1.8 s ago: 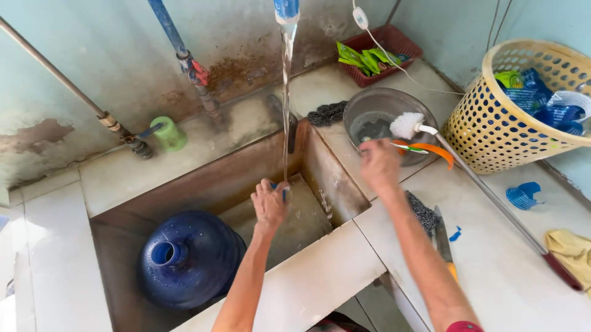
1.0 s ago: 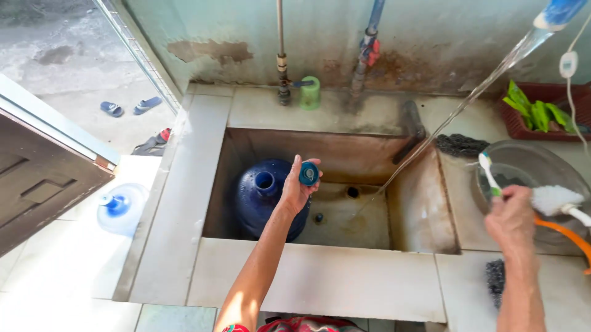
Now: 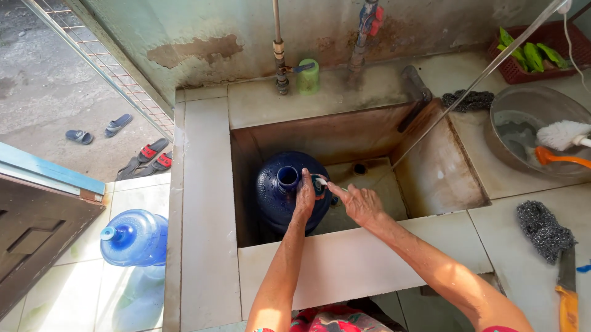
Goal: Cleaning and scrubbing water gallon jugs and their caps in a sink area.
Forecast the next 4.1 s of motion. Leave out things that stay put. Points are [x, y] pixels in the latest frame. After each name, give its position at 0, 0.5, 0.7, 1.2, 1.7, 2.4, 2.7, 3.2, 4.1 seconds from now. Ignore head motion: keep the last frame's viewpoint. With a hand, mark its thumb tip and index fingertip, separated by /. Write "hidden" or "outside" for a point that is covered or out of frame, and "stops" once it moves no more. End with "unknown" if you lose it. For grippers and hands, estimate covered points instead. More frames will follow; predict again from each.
round blue jug cap: [318, 184] [320, 187] [319, 186] [319, 184] [320, 186] [315, 174] [328, 160] [340, 148] [355, 167]
white and green toothbrush: [340, 189] [342, 167] [335, 191] [333, 194] [345, 186] [328, 191] [336, 181] [344, 171] [377, 177]
left hand: [303, 168]/[325, 179] [311, 170]/[327, 185] [311, 170]/[323, 184] [311, 168]/[326, 180] [315, 169]/[326, 184] [304, 164]/[321, 165] [313, 157]/[324, 145] [333, 149]/[336, 133] [349, 155]/[362, 160]
right hand: [347, 195]/[330, 183] [337, 179]/[333, 177] [344, 193]/[337, 188] [344, 193]/[336, 188] [347, 193]/[335, 184] [331, 192]/[322, 183] [339, 184]/[332, 177] [351, 176]/[347, 166] [383, 181]/[373, 173]

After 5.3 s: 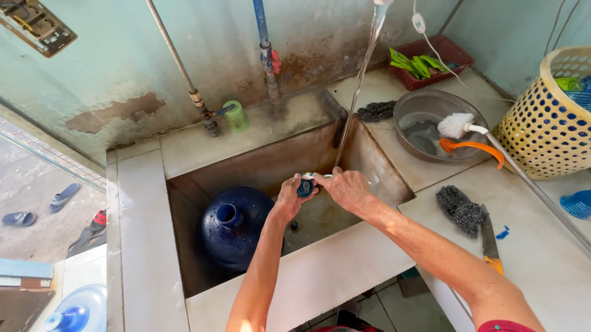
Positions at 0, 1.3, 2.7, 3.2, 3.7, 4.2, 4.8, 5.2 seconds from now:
round blue jug cap: [305, 187] [341, 169] [328, 148] [340, 147] [340, 151] [342, 149] [358, 166] [539, 216]
white and green toothbrush: [328, 176] [411, 137] [433, 136] stops
left hand: [296, 170]/[309, 174] [331, 164]/[338, 160] [322, 150]/[323, 143] [339, 153]/[338, 144] [335, 151]/[336, 140] [339, 150]/[336, 137] [353, 174]/[354, 168] [363, 205]/[363, 201]
right hand: [333, 182]/[317, 173] [424, 142]/[410, 132] [334, 155]/[336, 152] [348, 149]/[351, 149] [348, 157]/[348, 151] [342, 152]/[341, 146] [362, 170]/[363, 161] [521, 221]/[536, 212]

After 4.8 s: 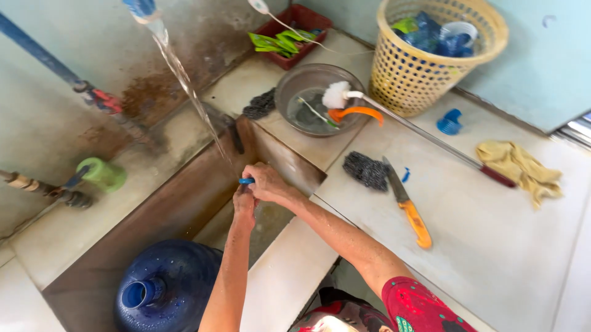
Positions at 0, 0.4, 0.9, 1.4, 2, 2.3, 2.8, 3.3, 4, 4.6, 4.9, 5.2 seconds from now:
round blue jug cap: [247, 181] [407, 164] [444, 210] hidden hidden hidden hidden hidden hidden hidden hidden hidden
steel wool scrubber: [367, 171] [367, 171] [347, 171] [311, 181] [103, 284] [130, 291] [109, 283] [133, 253] [158, 252] [112, 279] [104, 279] [95, 277]
dark blue water jug: [168, 289] [168, 289] [168, 289] [136, 308] [142, 305] [141, 304] [138, 304] [140, 302] [142, 298] [145, 308] [139, 304] [136, 302]
left hand: [250, 185]/[250, 177] [276, 207]/[275, 202] [233, 237]/[228, 221] [119, 298]/[98, 298] [126, 300]/[116, 290] [124, 299]/[94, 294] [127, 299]/[96, 290] [126, 301]/[120, 289] [123, 295]/[121, 283] [114, 289]/[116, 285] [109, 288]/[113, 283] [107, 286]/[112, 281]
right hand: [251, 183]/[249, 173] [398, 171]/[404, 159] [363, 180]/[366, 168] [310, 186]/[316, 173] [127, 280]/[116, 274] [158, 284]/[142, 282] [136, 279]/[124, 272] [155, 250]/[154, 241] [172, 250]/[169, 240] [138, 277]/[127, 269] [139, 279]/[130, 274] [132, 274]/[123, 270]

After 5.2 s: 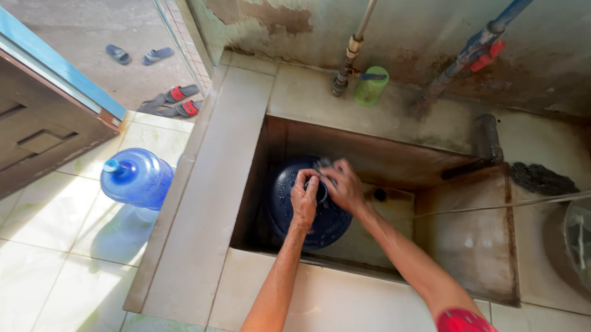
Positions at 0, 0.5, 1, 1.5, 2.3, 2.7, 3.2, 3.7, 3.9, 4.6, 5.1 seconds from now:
steel wool scrubber: [324, 168] [348, 181] [342, 174] [338, 168] [316, 167] [309, 154] [339, 199] [345, 185] [340, 173] [349, 160] [347, 159]
left hand: [316, 177]/[319, 177] [308, 171]/[319, 178] [298, 168]/[311, 173] [297, 168]/[311, 172] [297, 173]/[300, 161] [302, 175]/[303, 163] [305, 162]/[306, 163] [322, 168]/[323, 170] stops
right hand: [323, 183]/[323, 174] [342, 183]/[346, 175] [343, 181]/[343, 172] [340, 172]/[340, 165] [320, 183]/[317, 172] [311, 165]/[311, 156] [333, 203]/[337, 190] [339, 199]/[339, 187] [334, 185]/[335, 173] [351, 163]/[353, 156] [349, 161]/[351, 156]

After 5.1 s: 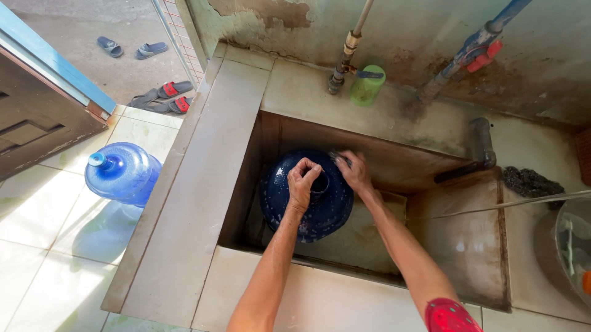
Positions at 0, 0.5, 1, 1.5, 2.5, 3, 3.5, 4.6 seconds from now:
steel wool scrubber: [340, 160] [344, 205] [321, 172] [292, 157] [348, 180] [345, 209] [335, 178] [305, 166]
dark blue water jug: [306, 196] [301, 201] [296, 202] [299, 196] [302, 193] [295, 195] [294, 198] [290, 200]
left hand: [317, 167]/[317, 172] [318, 180]/[312, 178] [308, 187]/[305, 175] [312, 185]/[308, 173] [311, 170]/[315, 171] [316, 175]/[315, 177] [303, 175]/[303, 176] [297, 179]/[302, 178]
right hand: [341, 163]/[343, 158] [337, 211]/[343, 196] [324, 187]/[319, 177] [297, 163]/[294, 153] [346, 185]/[349, 178] [340, 209]/[345, 201] [331, 186]/[333, 177] [310, 184]/[306, 172]

